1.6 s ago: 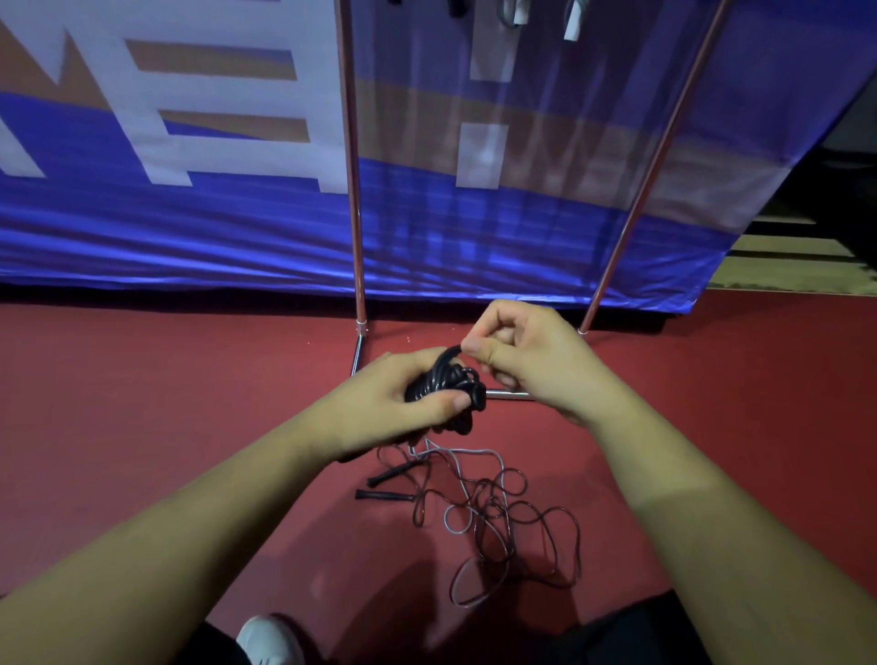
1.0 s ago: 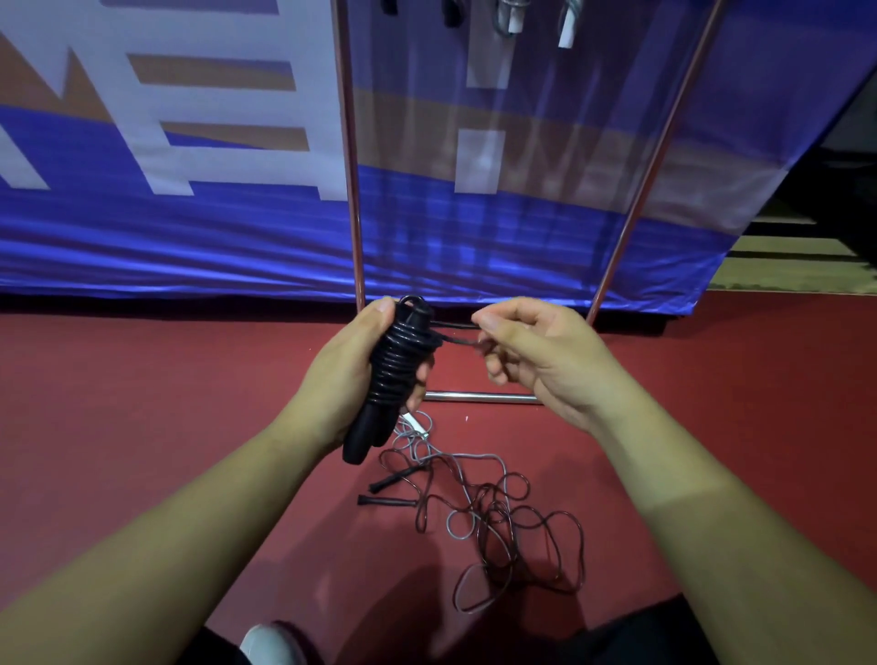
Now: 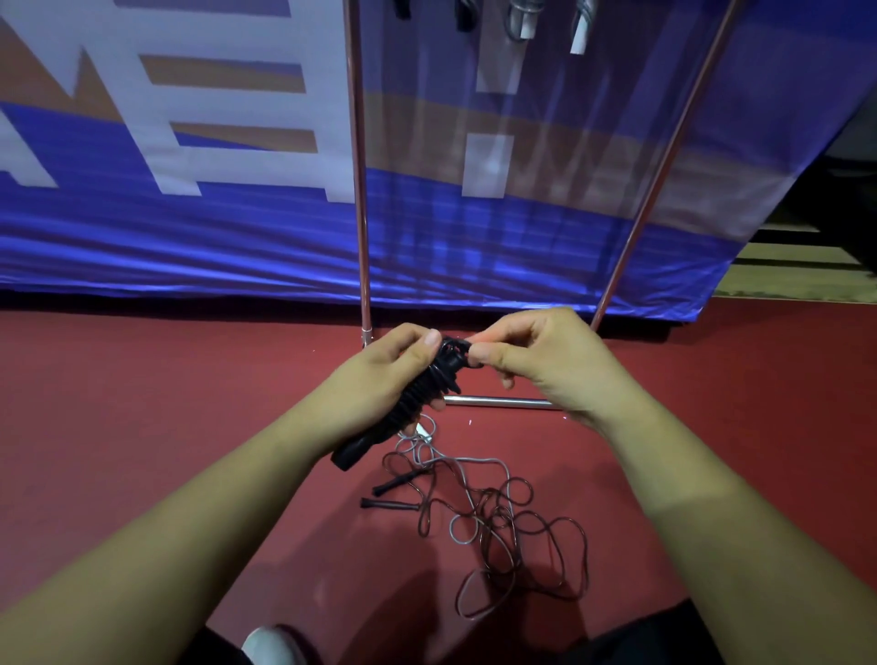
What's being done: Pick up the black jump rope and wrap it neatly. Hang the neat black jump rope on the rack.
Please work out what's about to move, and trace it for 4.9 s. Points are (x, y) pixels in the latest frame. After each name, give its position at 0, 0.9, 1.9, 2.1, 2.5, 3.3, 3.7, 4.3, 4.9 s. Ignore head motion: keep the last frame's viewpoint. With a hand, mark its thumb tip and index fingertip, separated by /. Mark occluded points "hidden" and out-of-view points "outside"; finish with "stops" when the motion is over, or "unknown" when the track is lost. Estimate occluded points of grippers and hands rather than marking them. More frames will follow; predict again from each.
black jump rope with thick handles: (414, 395) (419, 392) (442, 369) (442, 369) (463, 277) outside outside outside (651, 2)
left hand: (441, 331)/(450, 354) (439, 329)/(437, 347) (442, 312)/(466, 310) (442, 315)/(467, 327) (493, 272)/(472, 245) outside outside outside (491, 214)/(477, 221)
right hand: (471, 352)/(468, 350) (458, 343)/(465, 345) (522, 299)/(522, 298) (526, 287)/(523, 294) (518, 161)/(522, 167) outside outside outside (555, 239)/(571, 242)

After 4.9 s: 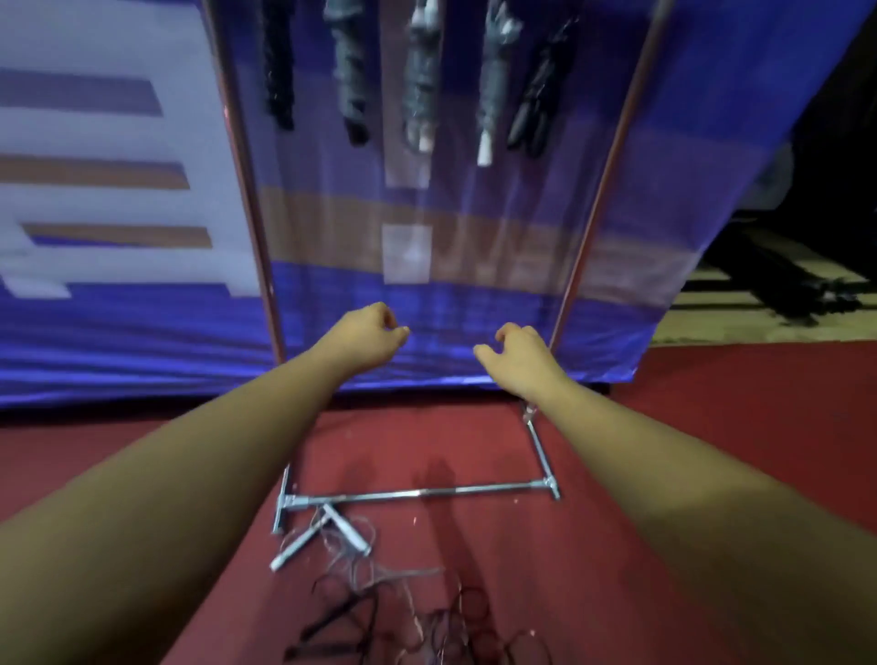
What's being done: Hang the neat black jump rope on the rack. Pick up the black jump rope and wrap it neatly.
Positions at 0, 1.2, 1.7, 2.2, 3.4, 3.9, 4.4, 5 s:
black jump rope with slim handles: (418, 631) (372, 635) (384, 572) (400, 598) (384, 545) (405, 621) (406, 550) (391, 532)
left hand: (406, 328)/(393, 332) (345, 632)/(346, 597) (330, 562)/(353, 537) (303, 581)/(342, 546) (233, 458)/(241, 484) (350, 571)/(336, 588) (242, 493)/(245, 510) (299, 491)/(283, 524)
right hand: (480, 349)/(499, 345) (376, 599)/(375, 599) (389, 570)/(387, 573) (361, 622)/(370, 601) (404, 574)/(398, 591) (360, 569)/(364, 581) (414, 564)/(417, 569) (421, 590)/(420, 599)

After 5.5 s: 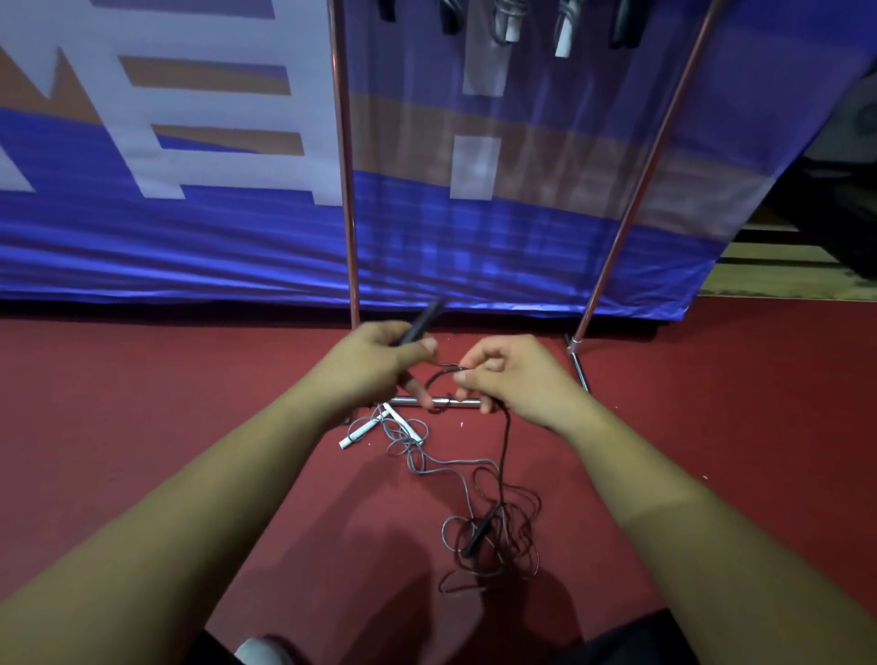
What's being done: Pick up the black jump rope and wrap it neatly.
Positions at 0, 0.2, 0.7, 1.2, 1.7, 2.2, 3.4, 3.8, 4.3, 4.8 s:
black jump rope with slim handles: (486, 404) (486, 419) (471, 396) (458, 395) (451, 375) (445, 389) (427, 380) (444, 392) (439, 407) (428, 437)
left hand: (438, 345)/(440, 354) (449, 346)/(440, 357) (394, 343)/(398, 335) (416, 313)/(403, 327) (394, 316)/(404, 299) (412, 299)/(394, 315) (378, 290)/(382, 292) (406, 294)/(394, 314) (424, 325)/(426, 333) (359, 341)/(356, 357)
right hand: (457, 378)/(463, 377) (466, 370)/(475, 373) (476, 387)/(481, 392) (476, 412)/(489, 422) (474, 343)/(481, 362) (489, 407)/(500, 416) (460, 349)/(453, 363) (471, 398)/(478, 408) (447, 358)/(448, 365) (478, 409)/(472, 409)

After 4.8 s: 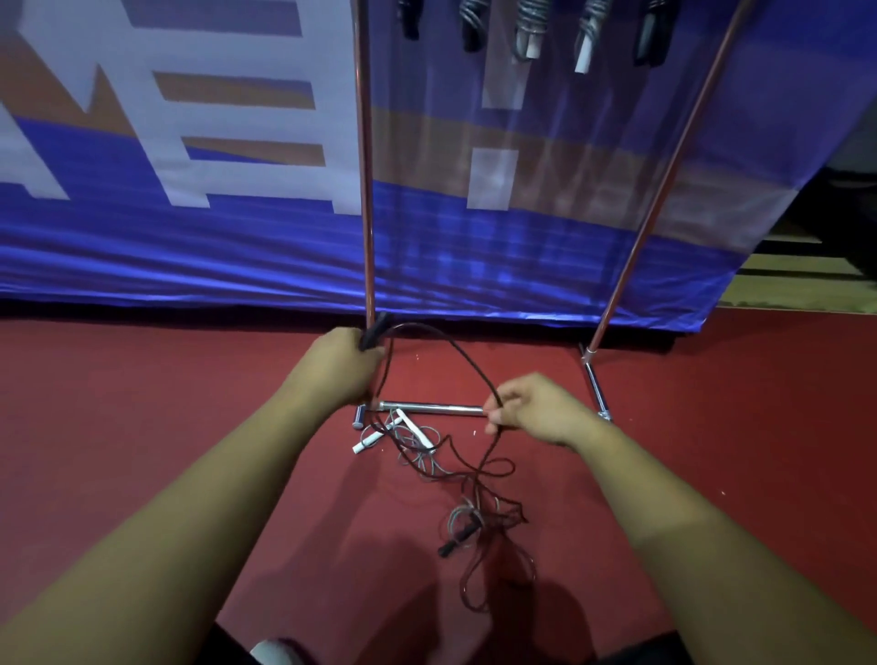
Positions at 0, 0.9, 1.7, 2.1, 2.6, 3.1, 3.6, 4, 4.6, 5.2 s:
black jump rope with slim handles: (445, 446) (422, 442) (429, 425) (437, 449) (427, 443) (448, 453) (451, 453) (444, 424) (445, 427) (434, 425)
left hand: (379, 349)/(376, 365) (372, 325)/(370, 336) (396, 314)/(401, 309) (451, 369)/(450, 376) (380, 314)/(383, 310) (478, 369)/(438, 388) (479, 348)/(471, 375) (413, 294)/(409, 318) (486, 369)/(447, 356) (421, 319)/(398, 316)
right hand: (495, 419)/(488, 419) (474, 401)/(477, 412) (485, 419)/(492, 434) (460, 374)/(452, 389) (478, 404)/(483, 435) (477, 370)/(480, 396) (473, 387)/(497, 411) (499, 401)/(501, 418) (491, 355)/(486, 375) (507, 375)/(510, 380)

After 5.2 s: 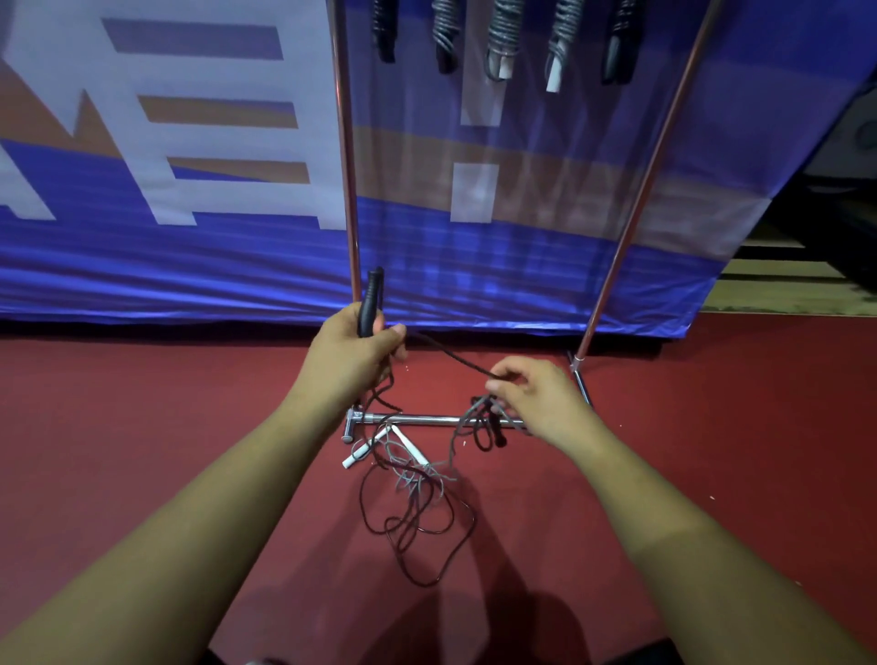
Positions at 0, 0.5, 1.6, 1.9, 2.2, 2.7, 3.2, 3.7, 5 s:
black jump rope with slim handles: (411, 439) (433, 437) (421, 420) (406, 428) (428, 443) (414, 433) (409, 431) (417, 441) (412, 419)
grey jump rope with white handles: (418, 462) (418, 462) (418, 462) (418, 462) (418, 462) (418, 462) (413, 405) (415, 423) (404, 398)
left hand: (397, 334)/(372, 332) (449, 370)/(429, 361) (424, 341)/(399, 333) (395, 348)/(377, 343) (456, 379)/(424, 373) (419, 352)/(399, 360) (396, 375)/(387, 384) (430, 380)/(419, 392) (404, 348)/(401, 360)
right hand: (485, 387)/(487, 392) (464, 376)/(465, 382) (476, 411)/(499, 423) (477, 395)/(479, 403) (452, 415)/(459, 412) (458, 397)/(466, 409) (488, 357)/(485, 366) (476, 389)/(462, 379) (462, 369)/(468, 353)

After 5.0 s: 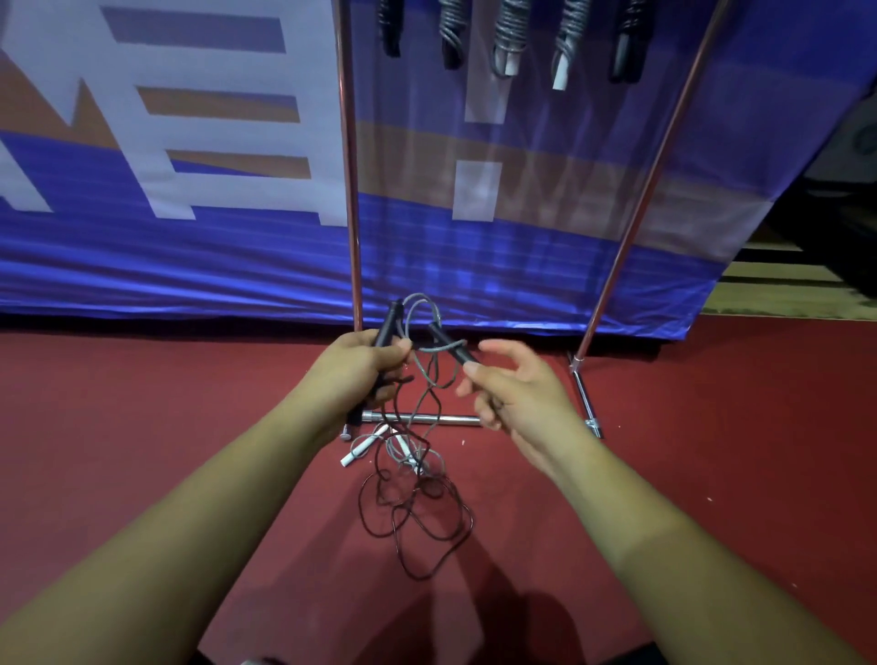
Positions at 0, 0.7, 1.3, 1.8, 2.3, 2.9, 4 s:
black jump rope with slim handles: (415, 418) (416, 409) (411, 414) (401, 415) (396, 406) (376, 417) (359, 436)
grey jump rope with white handles: (414, 398) (404, 450) (418, 447) (424, 427) (439, 413) (437, 415) (436, 451)
left hand: (408, 346)/(405, 359) (436, 357)/(429, 369) (431, 357)/(425, 381) (389, 329)/(390, 351) (390, 330)/(390, 349) (344, 316)/(341, 339) (347, 325)/(346, 341)
right hand: (466, 368)/(472, 352) (478, 349)/(464, 360) (462, 356)/(471, 375) (480, 431)/(472, 423) (516, 362)/(515, 352) (508, 373)/(511, 393) (495, 458)/(495, 461)

